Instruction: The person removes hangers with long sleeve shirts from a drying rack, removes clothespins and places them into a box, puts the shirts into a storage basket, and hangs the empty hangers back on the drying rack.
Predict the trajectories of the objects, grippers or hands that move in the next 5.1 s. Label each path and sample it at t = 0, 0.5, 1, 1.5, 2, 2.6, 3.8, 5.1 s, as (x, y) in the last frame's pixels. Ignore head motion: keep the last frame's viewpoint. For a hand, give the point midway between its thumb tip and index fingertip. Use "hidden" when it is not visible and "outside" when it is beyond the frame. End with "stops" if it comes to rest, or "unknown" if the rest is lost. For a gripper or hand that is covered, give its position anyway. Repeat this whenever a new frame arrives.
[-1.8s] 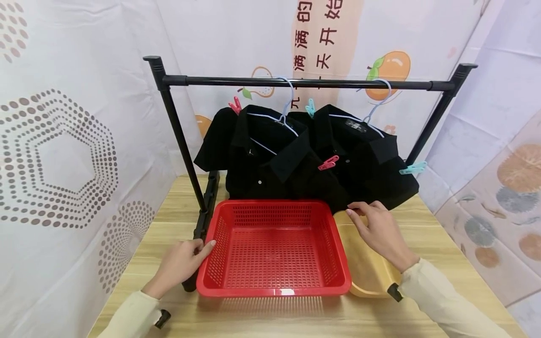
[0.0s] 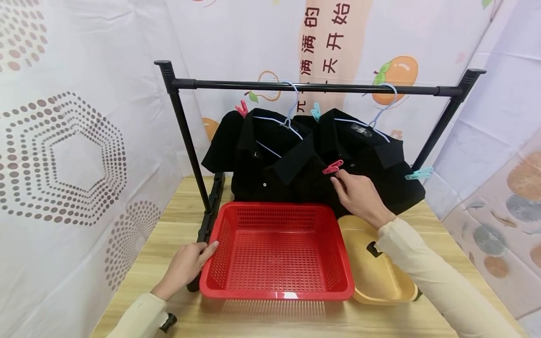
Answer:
black collared shirt: (272, 163) (277, 165) (285, 168) (295, 163) (300, 177) (287, 196) (275, 227) (269, 235)
light blue hanger: (287, 123) (284, 124) (284, 120) (298, 106) (299, 126) (286, 157) (278, 193) (271, 222)
pink clothespin: (333, 167) (338, 160) (342, 154) (359, 147) (366, 163) (358, 186) (346, 219) (333, 244)
pink clothespin: (243, 109) (239, 118) (240, 117) (242, 102) (235, 129) (221, 167) (213, 206) (214, 236)
right hand: (336, 183) (341, 176) (345, 169) (360, 163) (370, 179) (362, 205) (353, 239) (338, 262)

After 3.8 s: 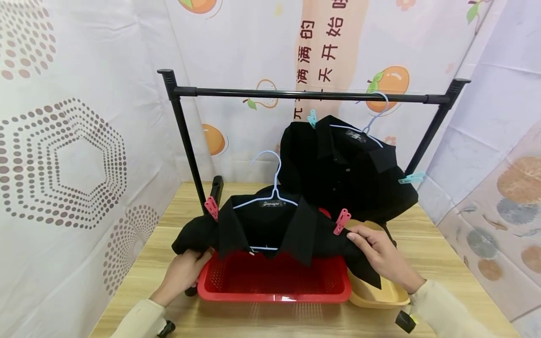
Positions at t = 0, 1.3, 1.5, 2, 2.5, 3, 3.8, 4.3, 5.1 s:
light blue hanger: (276, 196) (269, 226) stops
pink clothespin: (341, 222) (329, 247) (330, 247) (330, 245) (330, 245) (330, 245) (329, 245) (328, 246) (332, 237)
pink clothespin: (212, 208) (212, 238) (212, 238) (209, 244) stops
right hand: (348, 242) (335, 265) (334, 265) (334, 264) (335, 262) (335, 256) (330, 246) (329, 247) (337, 236)

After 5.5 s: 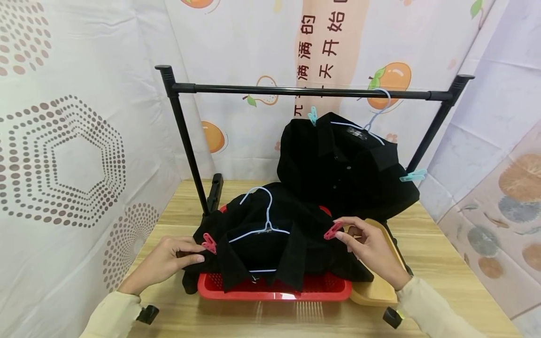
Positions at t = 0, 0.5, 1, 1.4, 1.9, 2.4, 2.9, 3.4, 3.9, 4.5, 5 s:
pink clothespin: (333, 231) (337, 229) (343, 226) (348, 224) (358, 223) (367, 221) (372, 222) (373, 230) (373, 236) (368, 239) (365, 242)
right hand: (337, 232) (341, 229) (347, 226) (352, 225) (361, 224) (368, 222) (368, 224) (368, 236) (369, 241) stops

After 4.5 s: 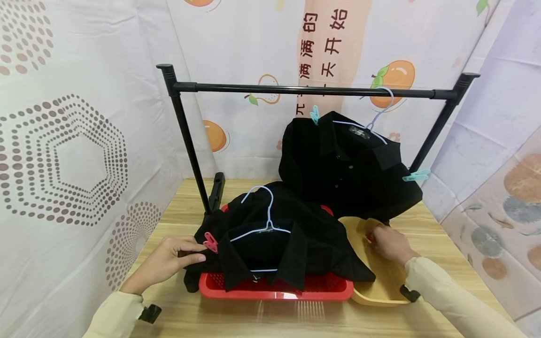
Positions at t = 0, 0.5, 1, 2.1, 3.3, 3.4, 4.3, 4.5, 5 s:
right hand: (372, 244) (370, 242) (366, 234) (355, 230) (332, 241) (331, 241) (303, 242) (294, 242) (278, 241)

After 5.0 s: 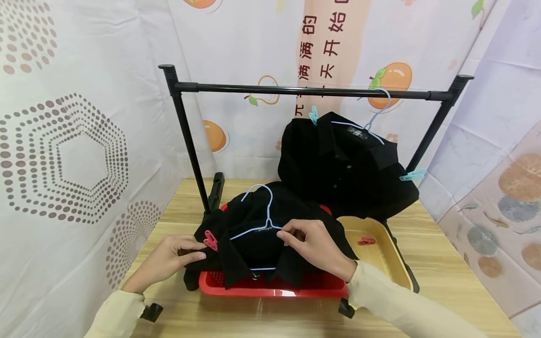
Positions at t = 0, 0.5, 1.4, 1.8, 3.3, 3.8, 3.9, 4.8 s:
black collared shirt: (270, 238) (266, 244) (279, 237) (282, 228) (283, 233) stops
light blue hanger: (269, 224) (268, 222) (269, 209) (269, 223) stops
right hand: (277, 239) (259, 237) (226, 234) (209, 237) (202, 250) (203, 246) (203, 245) (196, 242)

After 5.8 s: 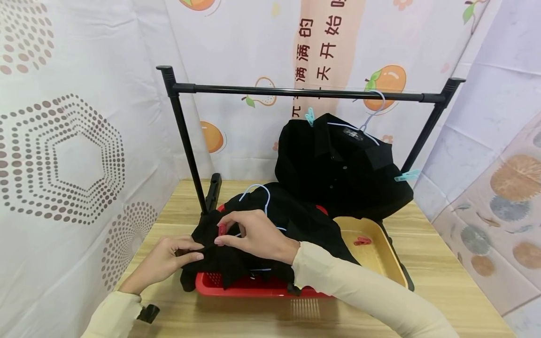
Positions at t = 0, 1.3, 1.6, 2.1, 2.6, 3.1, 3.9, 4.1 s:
black collared shirt: (282, 231) (267, 243) (266, 242) (268, 240) stops
light blue hanger: (266, 213) (266, 220) stops
pink clothespin: (222, 232) (256, 228) (261, 226) (271, 225) (284, 223) (299, 221) (320, 222) (324, 223)
right hand: (213, 237) (250, 227) (257, 224) (269, 223) (282, 220) (298, 217) (321, 220) (326, 220)

